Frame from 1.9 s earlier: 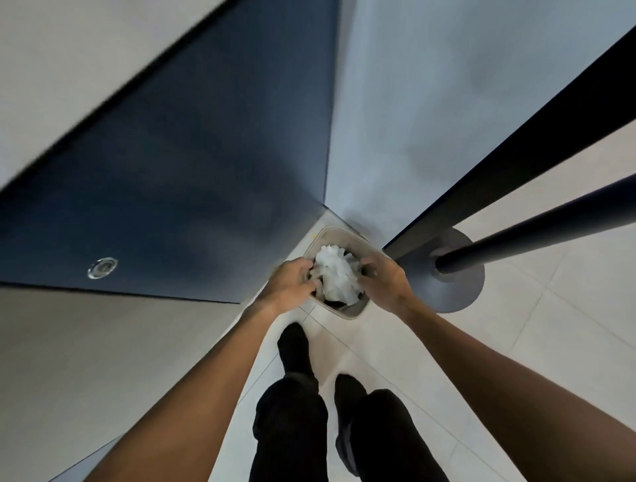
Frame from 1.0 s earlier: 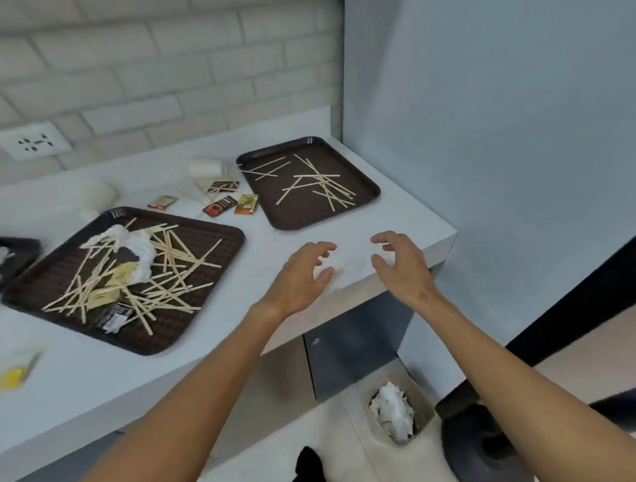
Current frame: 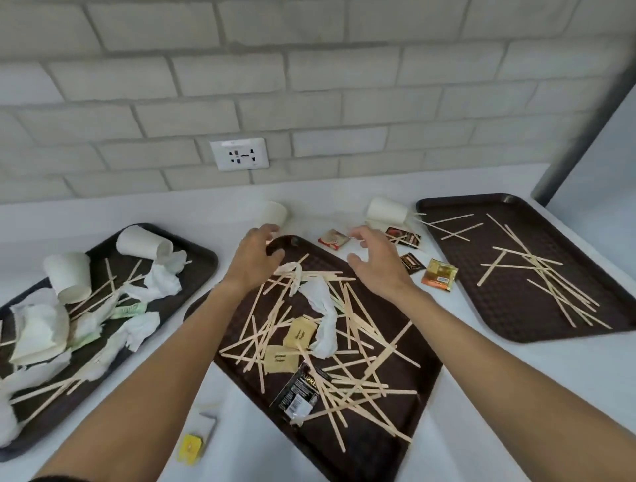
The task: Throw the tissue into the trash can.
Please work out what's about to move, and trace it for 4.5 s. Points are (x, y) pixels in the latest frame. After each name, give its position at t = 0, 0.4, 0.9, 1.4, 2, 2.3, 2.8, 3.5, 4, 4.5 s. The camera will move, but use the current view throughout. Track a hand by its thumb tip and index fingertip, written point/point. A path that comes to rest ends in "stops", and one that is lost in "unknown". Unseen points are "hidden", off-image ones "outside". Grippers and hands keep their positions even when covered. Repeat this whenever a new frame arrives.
white paper cup: (270, 216) (273, 214) (285, 210) (337, 222) (554, 335) outside outside outside stops
white paper cup: (388, 211) (378, 210) (374, 213) (394, 224) outside outside outside outside stops
left hand: (282, 250)/(278, 228) (277, 224)/(262, 204) (292, 219)/(274, 200) (342, 228)/(328, 208) (601, 373)/(557, 318) outside outside outside outside outside
right hand: (351, 255)/(347, 234) (367, 226)/(376, 201) (373, 226)/(381, 202) (389, 230)/(409, 212) outside outside outside outside outside outside

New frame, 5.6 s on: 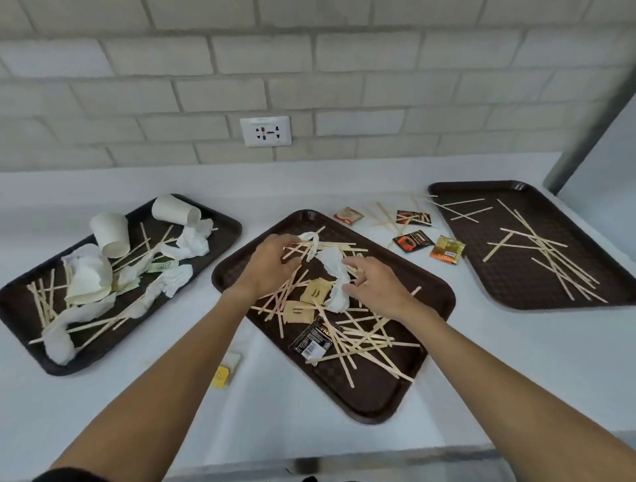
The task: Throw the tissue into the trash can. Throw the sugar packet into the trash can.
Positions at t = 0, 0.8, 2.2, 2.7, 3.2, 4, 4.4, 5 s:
small twisted white tissue: (309, 242) (311, 229) outside hidden hidden hidden hidden hidden
large crumpled white tissue: (336, 275) (358, 259) outside outside outside hidden hidden hidden
left hand: (300, 259)/(300, 239) (316, 227)/(316, 233) outside outside outside (449, 362)/(449, 335) (323, 307)/(324, 291) (303, 317)/(293, 301)
right hand: (344, 284)/(341, 258) (362, 257)/(359, 242) outside outside outside (519, 362)/(505, 340) (384, 302)/(375, 287) (311, 292)/(318, 278)

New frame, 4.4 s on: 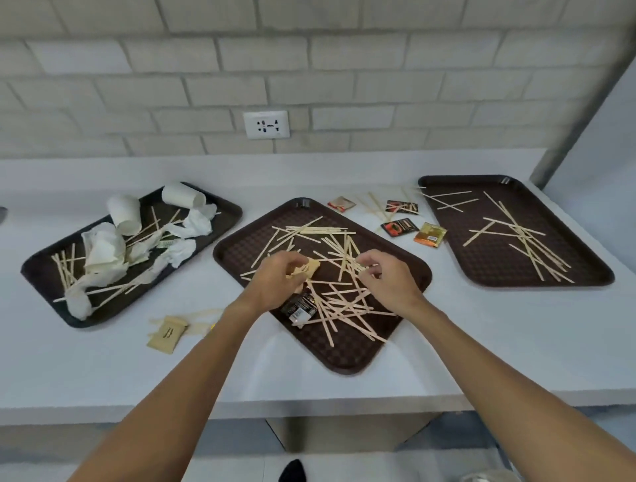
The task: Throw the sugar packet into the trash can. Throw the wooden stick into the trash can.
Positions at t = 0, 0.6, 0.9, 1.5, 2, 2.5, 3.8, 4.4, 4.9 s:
brown sugar packet: (289, 284) (291, 286) (293, 285) (285, 270) (295, 236) (477, 303) hidden hidden hidden
brown sugar packet: (309, 267) (304, 266) (307, 271) (309, 273) (343, 241) (557, 316) hidden hidden hidden
left hand: (306, 275)/(309, 262) (292, 288)/(284, 275) (293, 289)/(288, 274) (287, 280)/(280, 268) (300, 242)/(301, 240) (480, 298)/(478, 285) outside (629, 464)/(633, 457) (589, 325)/(590, 312)
right hand: (361, 272)/(354, 260) (300, 267)/(308, 256) (314, 266)/(312, 263) (307, 274)/(314, 259) (343, 248)/(348, 244) (550, 321)/(557, 314) outside outside outside

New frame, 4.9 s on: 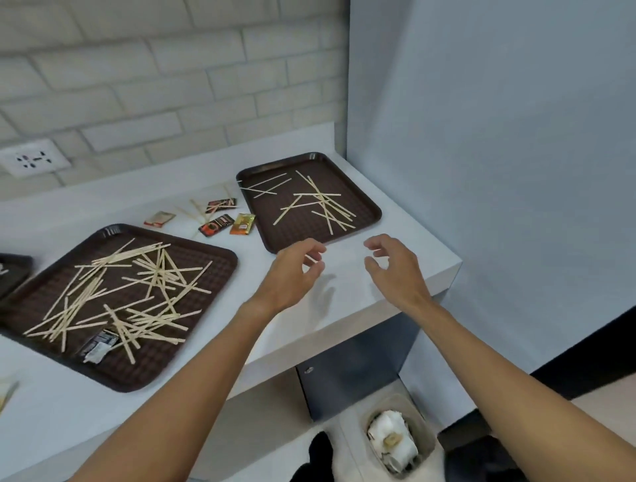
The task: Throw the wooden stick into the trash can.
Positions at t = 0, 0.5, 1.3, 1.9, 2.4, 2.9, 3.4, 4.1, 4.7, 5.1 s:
bunch of wooden stir sticks: (266, 186) (266, 186) (278, 180) (291, 187) (299, 200) (301, 208) (296, 207) (290, 192) (288, 191) (304, 178)
bunch of wooden stir sticks: (323, 203) (323, 203) (320, 200) (327, 203) (334, 206) (328, 208) (328, 210) (329, 199) (335, 189) (338, 188)
left hand: (325, 261)/(327, 250) (294, 221)/(283, 198) (300, 197)/(281, 180) (302, 194)/(293, 179) (293, 203)/(294, 199) (292, 200)/(293, 200) (287, 204)/(290, 205) (278, 195)/(276, 205) (284, 190)/(280, 204) (310, 190)/(302, 191)
right hand: (364, 257)/(363, 241) (327, 223)/(336, 198) (320, 201)/(314, 191) (323, 209)/(329, 198) (332, 209)/(337, 201) (330, 206)/(331, 207) (337, 208)/(334, 202) (338, 208)/(337, 206) (329, 187)/(334, 194) (337, 195)/(338, 199)

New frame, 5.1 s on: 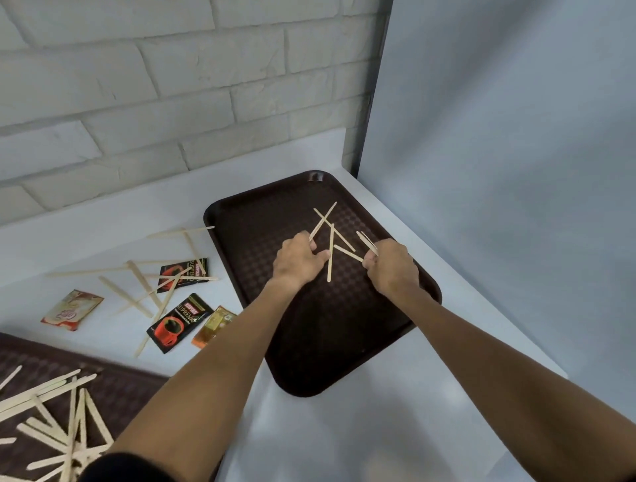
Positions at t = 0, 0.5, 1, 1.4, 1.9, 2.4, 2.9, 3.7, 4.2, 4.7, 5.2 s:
bunch of wooden stir sticks: (317, 228) (316, 231) (306, 229) (303, 226) (316, 228) (400, 294) (443, 447) outside stops
bunch of wooden stir sticks: (368, 244) (371, 241) (345, 239) (352, 240) (391, 243) (489, 325) outside outside stops
left hand: (329, 251)/(315, 251) (302, 254)/(297, 237) (291, 242)/(298, 246) (290, 239)/(295, 254) (320, 255)/(328, 266) (437, 350)/(446, 379) outside outside outside outside outside
right hand: (369, 256)/(370, 261) (378, 251)/(382, 248) (340, 247)/(346, 246) (364, 257)/(367, 253) (394, 260)/(394, 268) (535, 360)/(540, 397) outside outside outside outside outside

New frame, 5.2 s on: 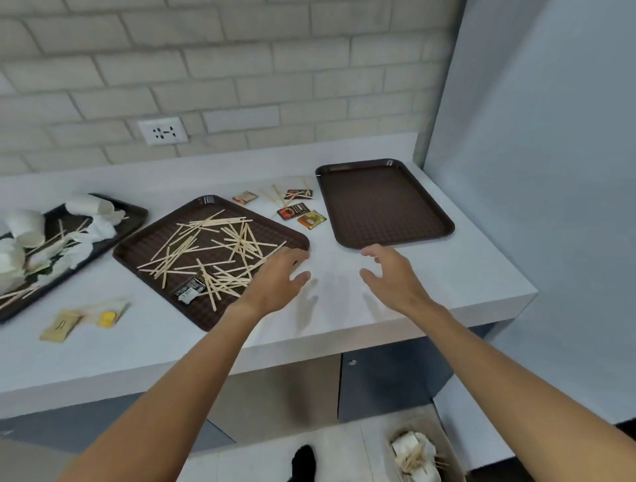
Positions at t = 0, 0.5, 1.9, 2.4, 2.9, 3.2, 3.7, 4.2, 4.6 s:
black and red coffee sachet: (292, 211) (292, 211) (346, 206) (458, 339) (414, 429) (407, 441) (407, 441) (407, 441) hidden
yellow-orange sachet: (311, 219) (311, 219) (386, 207) (504, 361) (449, 457) hidden hidden hidden hidden
left hand: (308, 271)/(307, 254) (282, 205)/(285, 203) (344, 202)/(344, 194) (459, 340)/(465, 329) (421, 427)/(420, 420) (417, 432)/(418, 419) (433, 353)/(442, 336) (365, 244)/(369, 226) (292, 200)/(293, 189)
right hand: (362, 270)/(360, 252) (320, 212)/(317, 201) (388, 202)/(394, 201) (513, 365)/(514, 361) (459, 464)/(457, 459) (452, 463)/(458, 453) (464, 369)/(469, 349) (394, 237)/(395, 221) (329, 188)/(327, 177)

